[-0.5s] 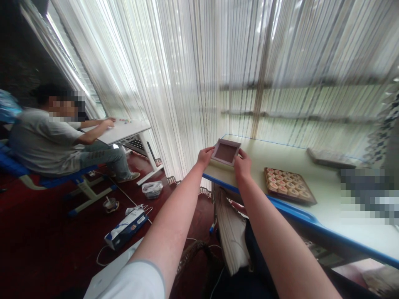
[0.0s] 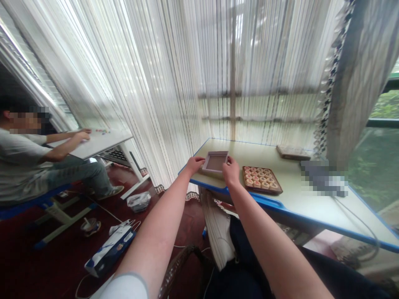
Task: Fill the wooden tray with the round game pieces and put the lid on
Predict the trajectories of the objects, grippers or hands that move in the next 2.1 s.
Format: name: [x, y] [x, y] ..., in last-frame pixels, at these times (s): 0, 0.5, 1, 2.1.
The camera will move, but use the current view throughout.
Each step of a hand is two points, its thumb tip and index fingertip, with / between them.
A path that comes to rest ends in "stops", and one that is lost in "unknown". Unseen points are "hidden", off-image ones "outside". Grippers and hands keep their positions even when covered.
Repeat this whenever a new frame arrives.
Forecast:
pale pink square box lid: [215, 162] [245, 160] [264, 165] [264, 175]
left hand: [205, 161]/[206, 161] [233, 161]/[231, 155] [249, 164]/[249, 159] [248, 174]/[253, 170]
right hand: [225, 163]/[224, 156] [253, 164]/[252, 157] [281, 174]/[272, 164] [285, 184]/[271, 177]

